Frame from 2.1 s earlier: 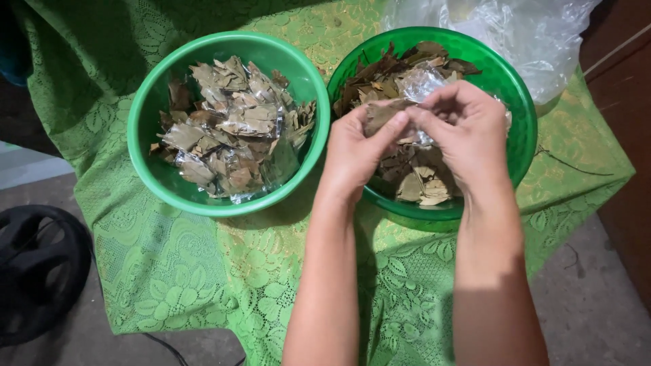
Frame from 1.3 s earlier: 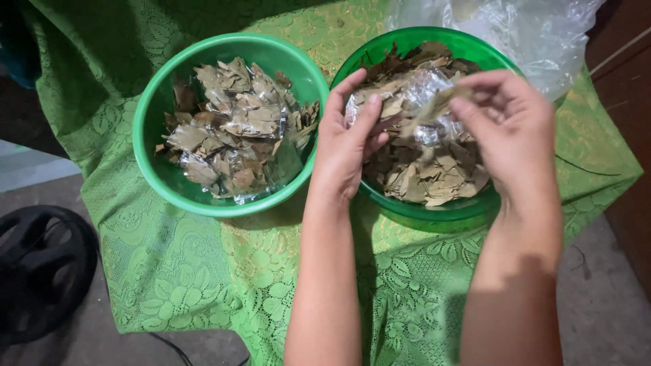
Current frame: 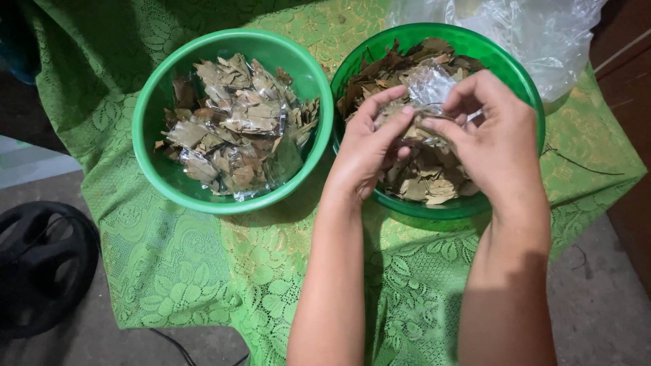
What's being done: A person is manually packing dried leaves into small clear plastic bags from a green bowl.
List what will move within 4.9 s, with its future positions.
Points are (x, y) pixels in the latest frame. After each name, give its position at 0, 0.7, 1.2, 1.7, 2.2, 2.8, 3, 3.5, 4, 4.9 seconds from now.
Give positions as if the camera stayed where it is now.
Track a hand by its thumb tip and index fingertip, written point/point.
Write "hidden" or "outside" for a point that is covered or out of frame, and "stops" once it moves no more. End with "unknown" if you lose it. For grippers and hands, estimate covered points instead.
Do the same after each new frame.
small clear plastic bag of leaves: (405, 122) (412, 121) (408, 115) (417, 111) (411, 111) (411, 118) (412, 121) (419, 119) (416, 114) (397, 103)
left hand: (413, 114)/(407, 91) (413, 110)/(413, 98) (408, 103)/(401, 91) (426, 112)/(421, 93) (422, 121)/(401, 78) (423, 122)/(415, 108) (419, 115)/(415, 106) (424, 121)/(421, 109) (411, 109)/(411, 100) (412, 106)/(410, 95)
right hand: (426, 121)/(446, 108) (447, 114)/(445, 112) (446, 134)/(433, 100) (442, 95)/(460, 85) (443, 126)/(442, 100) (433, 133)/(436, 118) (430, 138)/(438, 117) (444, 123)/(440, 106) (447, 110)/(435, 92) (451, 96)/(454, 81)

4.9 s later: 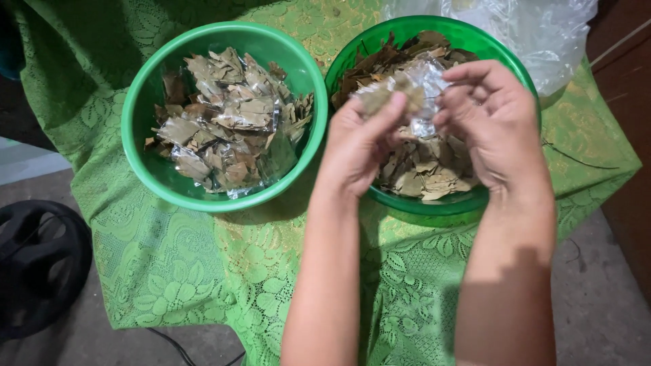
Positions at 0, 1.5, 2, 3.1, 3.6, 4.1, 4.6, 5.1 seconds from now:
small clear plastic bag of leaves: (392, 99) (393, 89) (397, 93) (412, 112) (415, 112) (419, 112) (416, 95) (269, 94)
long olive dried leaf: hidden (471, 69) (444, 83) (422, 113) (420, 117) hidden hidden hidden
left hand: (406, 101)/(405, 90) (399, 98)/(388, 80) (407, 97)/(394, 82) (426, 118)/(414, 100) (417, 105)/(410, 93) (417, 110)/(410, 100) (420, 101)/(411, 90) (306, 84)/(304, 66)
right hand: (446, 91)/(449, 76) (484, 62)/(504, 53) (438, 82)/(468, 68) (444, 118)/(467, 91) (443, 105)/(435, 87) (452, 116)/(441, 94) (424, 97)/(433, 66) (452, 91)/(458, 68)

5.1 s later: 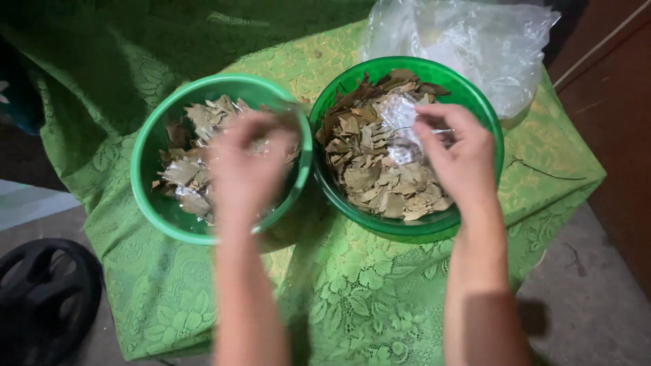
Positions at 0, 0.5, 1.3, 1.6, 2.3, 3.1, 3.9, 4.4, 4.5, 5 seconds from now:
small clear plastic bag of leaves: (254, 148) hidden hidden (171, 163) stops
small clear plastic bag: hidden hidden hidden hidden (398, 119) (390, 139) (372, 142) (375, 140) stops
left hand: (287, 134)/(284, 120) (174, 151)/(148, 125) (342, 124)/(347, 73) (410, 97)/(417, 92) (392, 86)/(389, 86) (378, 142)/(378, 135) (348, 131)/(348, 127) (347, 130)/(353, 134) (349, 130)/(353, 134) (350, 131)/(355, 139)
right hand: (414, 130)/(416, 111) (434, 126)/(432, 114) (452, 133)/(450, 120) (460, 130)/(460, 119) (463, 130)/(462, 118) (399, 150)/(397, 127) (369, 193)/(365, 184) (451, 123)/(466, 90) (445, 119)/(453, 97) (444, 112)/(456, 104)

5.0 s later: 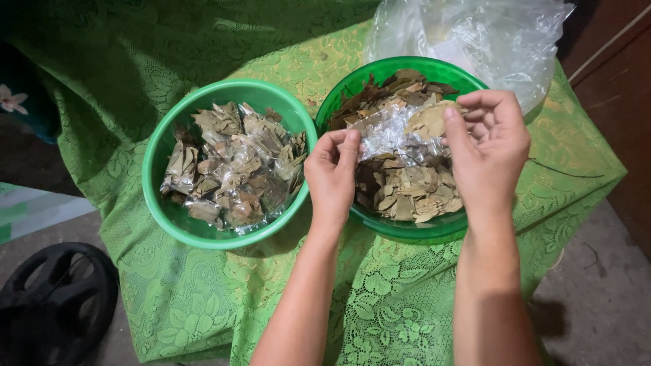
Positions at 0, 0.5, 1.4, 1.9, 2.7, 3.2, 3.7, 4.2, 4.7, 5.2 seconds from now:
small clear plastic bag: (379, 139) (383, 143) (382, 141) (396, 136) (393, 146) stops
pale yellowish dried leaf: (431, 119) (435, 112) (427, 128) (418, 163) (422, 124) (426, 138) (426, 136) (419, 142) (406, 141) (395, 144)
left hand: (354, 133)/(360, 141) (359, 137)/(366, 145) (356, 133)/(362, 140) (379, 137)/(372, 125) (373, 143)/(381, 144) (380, 145)/(386, 144) (384, 147)/(389, 147) (385, 151)/(387, 150) (389, 144)/(389, 141) (384, 145)/(383, 136)
right hand: (450, 112)/(461, 103) (454, 106)/(472, 100) (448, 114)/(448, 104) (417, 125)/(414, 120) (441, 114)/(448, 104) (441, 122)/(441, 114) (441, 124)/(441, 113) (435, 130)/(436, 117) (398, 144)/(420, 107) (405, 142)/(427, 99)

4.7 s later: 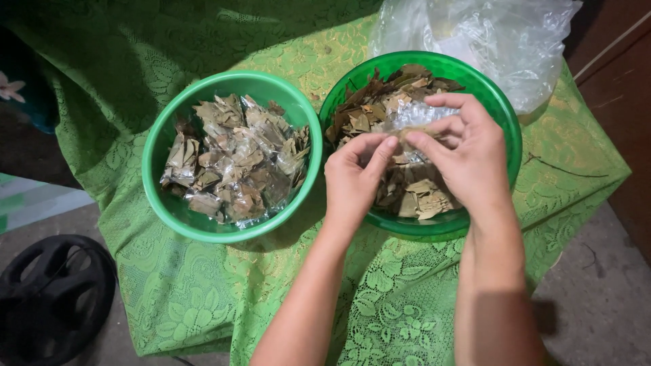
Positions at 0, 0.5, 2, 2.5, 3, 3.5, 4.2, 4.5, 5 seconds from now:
small clear plastic bag: (401, 145) (401, 145) (381, 135) (395, 148) (386, 147) (367, 132) (363, 128) (379, 134) (373, 131)
pale yellowish dried leaf: (415, 135) (403, 139) (375, 133) (371, 145) hidden hidden hidden hidden hidden
brown dried leaf: hidden hidden (431, 131) (409, 147) (392, 149) (372, 132) (365, 130) (381, 134) (377, 131)
left hand: (397, 138)/(396, 135) (392, 139)/(390, 130) (369, 136)/(371, 132) (385, 146)/(389, 141) (385, 147)/(389, 139) (364, 134)/(367, 127) (356, 130)/(359, 123) (368, 137)/(368, 130) (363, 134)/(366, 128)
right hand: (406, 138)/(430, 100) (413, 137)/(437, 93) (449, 128)/(456, 98) (429, 140)/(443, 91) (416, 146)/(420, 109) (461, 120)/(476, 87) (428, 134)/(424, 118) (450, 114)/(459, 98) (452, 106)/(464, 94)

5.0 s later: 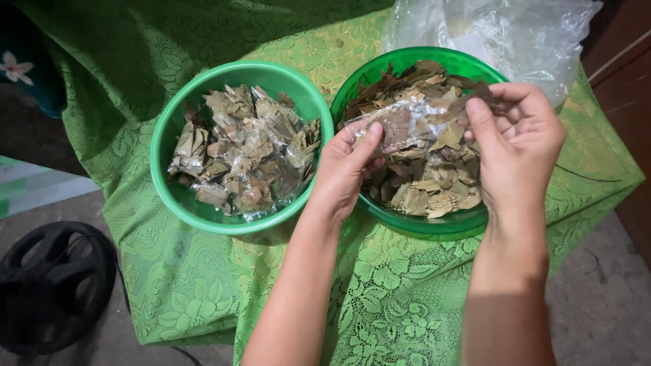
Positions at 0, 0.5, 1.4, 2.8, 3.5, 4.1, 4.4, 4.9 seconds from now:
small clear plastic bag: (389, 127) (385, 126) (391, 128) (397, 138) (397, 141) (400, 144) stops
brown dried leaf: (393, 127) (388, 127) (393, 129) (402, 139) (402, 142) (406, 145) stops
small greenish dried leaf: (472, 102) (454, 130) (449, 131) (440, 142) (450, 129) (443, 134) stops
left hand: (379, 129)/(381, 123) (373, 123)/(375, 121) (375, 125)/(377, 123) (386, 135)/(391, 131) (389, 141)/(393, 131) (393, 141)/(398, 134) stops
right hand: (473, 104)/(487, 92) (447, 145)/(450, 123) (460, 114)/(464, 98) (438, 128)/(445, 104) (461, 110)/(482, 86) (444, 116)/(467, 93) (444, 117)/(465, 96) (447, 121)/(461, 100)

